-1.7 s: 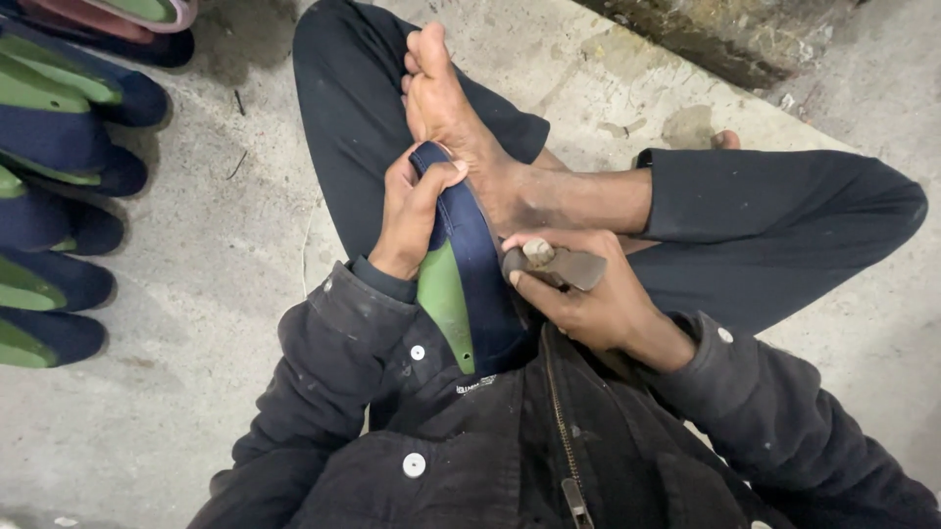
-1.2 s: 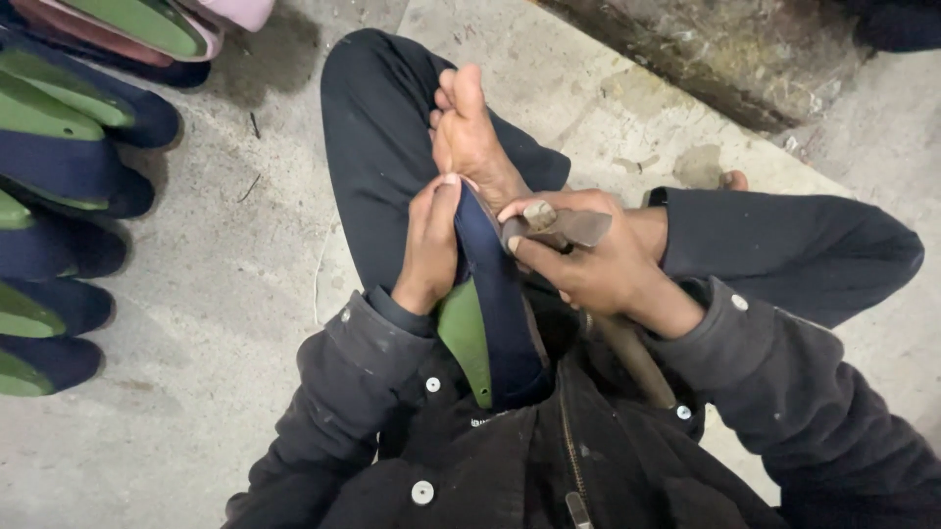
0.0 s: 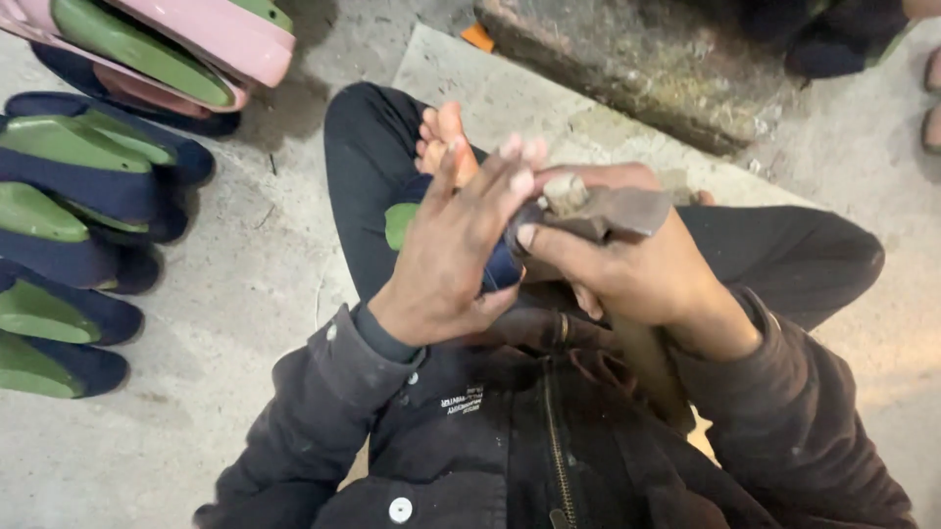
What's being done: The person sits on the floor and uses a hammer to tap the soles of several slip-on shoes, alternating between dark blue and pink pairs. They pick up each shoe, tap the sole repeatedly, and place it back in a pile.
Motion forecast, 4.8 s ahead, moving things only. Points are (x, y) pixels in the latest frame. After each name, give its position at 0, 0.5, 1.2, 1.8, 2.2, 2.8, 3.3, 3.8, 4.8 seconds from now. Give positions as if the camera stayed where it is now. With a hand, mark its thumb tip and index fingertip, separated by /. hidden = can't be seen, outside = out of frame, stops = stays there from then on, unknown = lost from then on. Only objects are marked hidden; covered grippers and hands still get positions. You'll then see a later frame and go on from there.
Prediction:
hammer with wooden handle: (610, 264) (555, 286) (504, 221) (435, 151) (510, 240) (473, 209) (580, 223) (560, 184) (546, 177)
navy slip-on shoe on green last: (448, 235) (448, 257) (433, 247) (436, 254) (424, 246) (371, 164) (479, 241) (413, 186) (401, 168)
left hand: (520, 268)/(532, 175) (486, 283)/(474, 257) (476, 274)/(487, 267) (468, 311)/(485, 267) (386, 180)/(356, 137) (413, 159)/(372, 96) (519, 254)/(493, 210) (458, 189)/(440, 149) (346, 23)/(358, 81)
right hand: (521, 227)/(528, 235) (496, 283)/(499, 287) (437, 202)/(451, 198) (417, 174)/(425, 166) (453, 196)/(445, 193) (434, 153)/(425, 87) (532, 232)/(505, 196) (496, 158)/(503, 158) (373, 24)/(395, 87)

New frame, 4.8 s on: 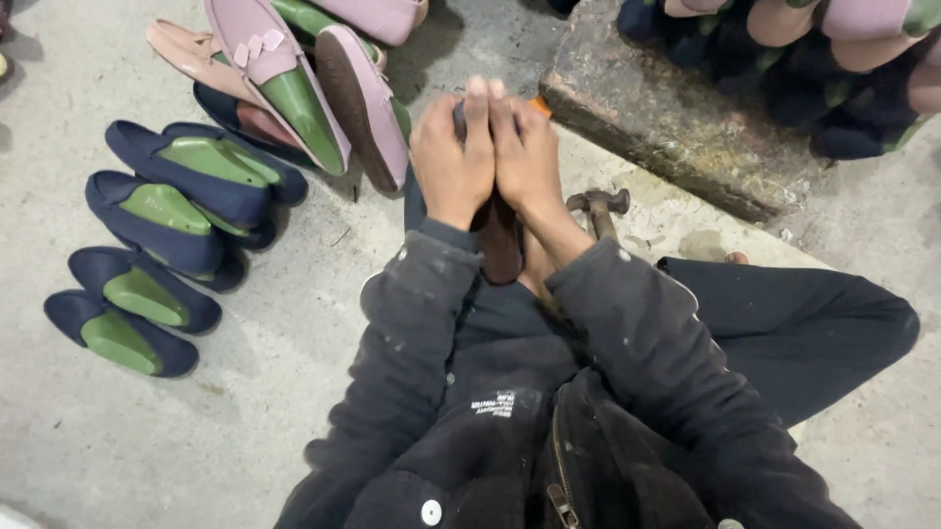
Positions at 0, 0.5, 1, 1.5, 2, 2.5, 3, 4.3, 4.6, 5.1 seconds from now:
navy slip-on shoe on green last: (493, 198) (486, 201) (494, 178) (492, 181) (488, 190) (494, 196) (432, 207) (123, 273) stops
pink loafer on green last: (279, 81) (279, 81) (279, 81) (279, 81) (279, 81) (279, 81) (279, 81) (279, 81) (279, 81) (266, 146)
left hand: (478, 87)/(469, 130) (470, 99)/(459, 138) (472, 96)/(495, 120) (503, 131)/(485, 118) (502, 153)/(486, 126) (520, 159)/(496, 129) (376, 162)/(394, 151) (129, 283)/(89, 284) (211, 202)/(175, 183) (316, 170)/(250, 191)
right hand: (493, 90)/(494, 137) (471, 93)/(488, 141) (512, 129)/(505, 127) (497, 138)/(493, 124) (472, 150)/(479, 143) (473, 147)/(491, 144) (468, 216)/(460, 175) (193, 285)/(194, 268) (290, 202)/(289, 190) (391, 166)/(401, 111)

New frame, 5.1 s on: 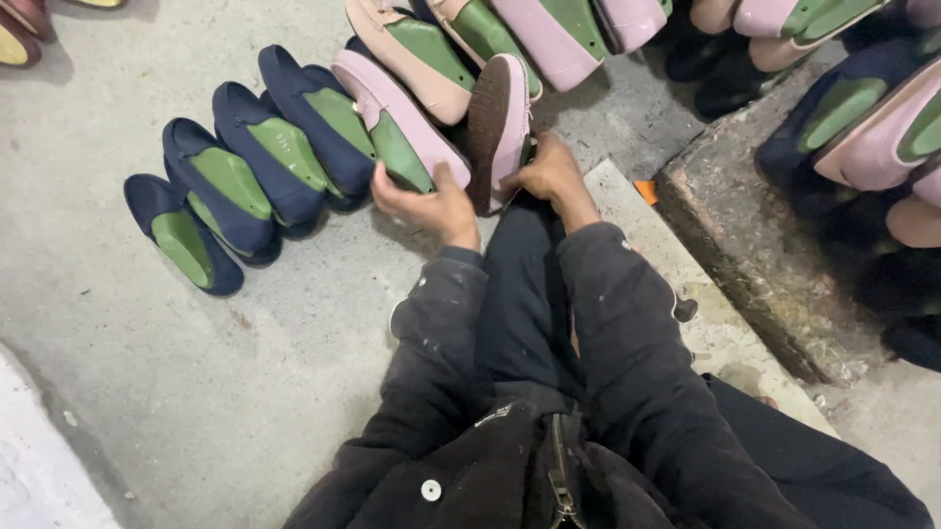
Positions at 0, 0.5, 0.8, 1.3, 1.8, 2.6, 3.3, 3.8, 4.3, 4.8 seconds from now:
pink loafer on green last: (500, 132) (472, 141) (445, 88) (395, 17) outside stops
pink loafer on green last: (398, 125) (387, 122) (394, 114) (384, 109) (351, 64) outside stops
left hand: (439, 168)/(375, 164) (429, 154)/(409, 155) (446, 145)/(400, 131) (430, 135)/(377, 139) (422, 120)/(352, 114) (409, 26)/(360, 38) (433, 29)/(365, 16) (430, 15)/(375, 1) (427, 21)/(376, 5) (429, 39)/(363, 32)
right hand: (501, 188)/(527, 141) (488, 177)/(504, 142) (454, 107)/(479, 73) (394, 65)/(419, 35) (423, 122)/(404, 79) outside (580, 42)/(687, 32) (589, 5)/outside (585, 1)/outside (588, 6)/(663, 4)

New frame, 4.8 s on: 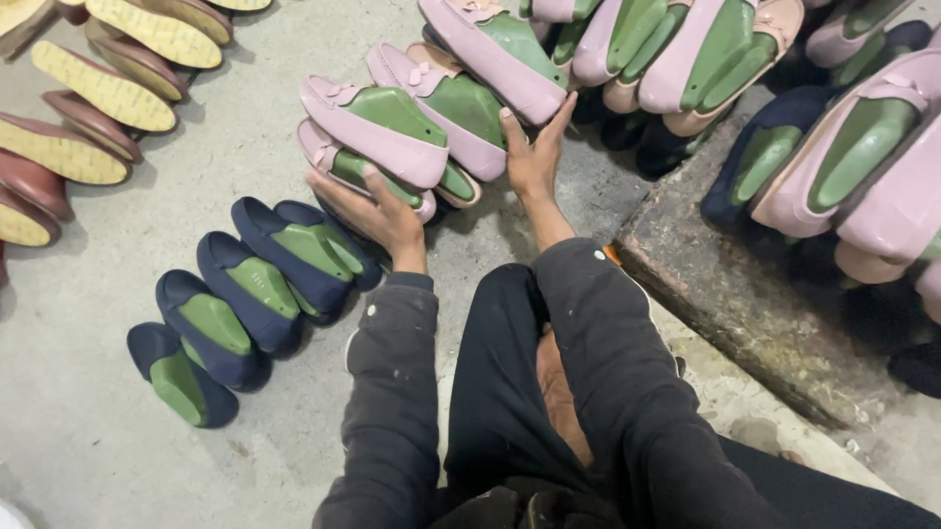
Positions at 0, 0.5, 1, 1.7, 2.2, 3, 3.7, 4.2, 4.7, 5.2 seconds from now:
hammer with wooden handle: (666, 369) (666, 369) (666, 369) (666, 369) (666, 369) (666, 369) (677, 454) outside outside outside
pink loafer with brown sole: hidden hidden outside outside outside outside (672, 458) (572, 522) (584, 516) (577, 510)
left hand: (364, 172)/(309, 175) (760, 195)/(757, 138) outside outside outside outside (650, 357)/(690, 326) (558, 404)/(583, 407) (589, 414)/(581, 418) (587, 412)/(575, 415)
right hand: (507, 111)/(578, 93) (792, 223)/(814, 200) outside outside outside outside (715, 447)/(666, 447) outside/(749, 446) outside outside/(612, 514)

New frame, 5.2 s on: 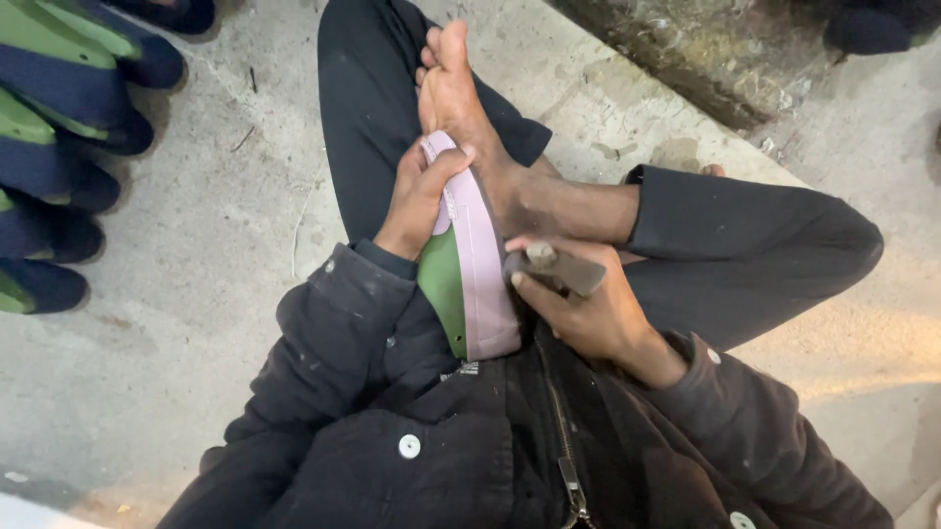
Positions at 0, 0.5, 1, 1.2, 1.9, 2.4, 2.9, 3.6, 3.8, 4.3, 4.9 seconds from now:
hammer with wooden handle: (562, 273) (562, 199) (612, 106) (604, 160) (571, 257) (554, 242) (565, 250) (552, 218) (554, 223) (544, 211) (517, 145)
pink loafer with brown sole: (470, 253) (429, 210) hidden (414, 176) (442, 143) (416, 129) (426, 136) (410, 129) (411, 120) (411, 121) (387, 95)
left hand: (475, 151)/(464, 160) (430, 100)/(470, 138) (516, 84)/outside (572, 195)/(543, 26) (507, 223)/(479, 180) (500, 218)/(463, 185) (499, 221)/(473, 189) (499, 223)/(465, 193) (490, 199)/(470, 189) (464, 186)/(457, 191) (483, 204)/(472, 157)
right hand: (516, 268)/(509, 248) (470, 138)/(474, 149) outside/(553, 93) (524, 65)/(508, 27) (507, 211)/(508, 197) (473, 197)/(489, 192) (507, 223)/(503, 195) (494, 167)/(485, 143) (492, 177)/(485, 147) (483, 164)/(469, 155) (442, 109)/(443, 90)

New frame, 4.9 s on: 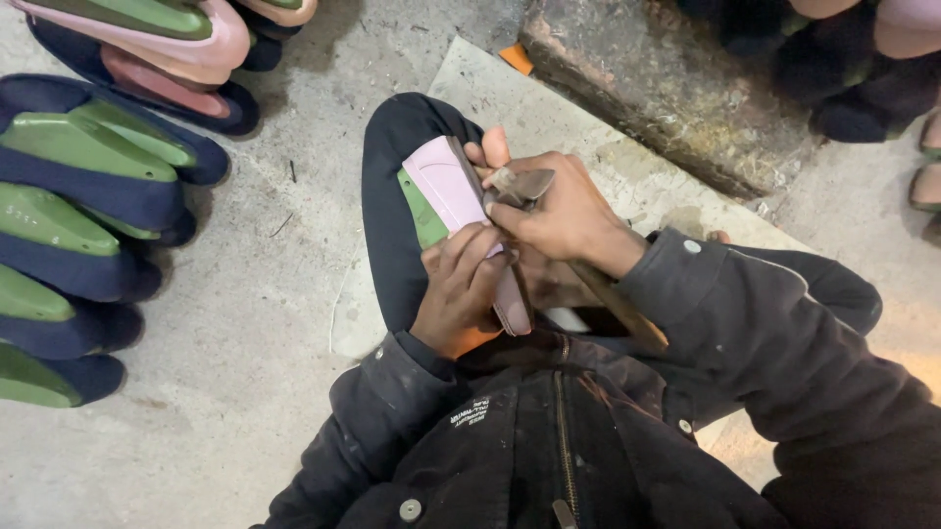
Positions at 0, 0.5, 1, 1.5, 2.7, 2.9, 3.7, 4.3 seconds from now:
hammer with wooden handle: (566, 250) (474, 127) (549, 247) (565, 323) (685, 409) stops
pink loafer with brown sole: (463, 228) (458, 225) (478, 241) (441, 187) (484, 229) (519, 290) (465, 173) (418, 187)
left hand: (529, 294)/(516, 251) (539, 296)/(518, 247) (436, 166)/(431, 159) (474, 182)/(441, 109) (520, 217)/(529, 178) (462, 445)/(539, 338) (453, 27)/(435, 70) (387, 138)/(395, 134)
right hand: (490, 212)/(487, 191) (465, 157)/(454, 129) (510, 166)/(487, 155) (514, 167)/(531, 97) (526, 248)/(472, 289) (572, 174)/(520, 178) (483, 16)/(490, 78) (434, 229)/(463, 160)

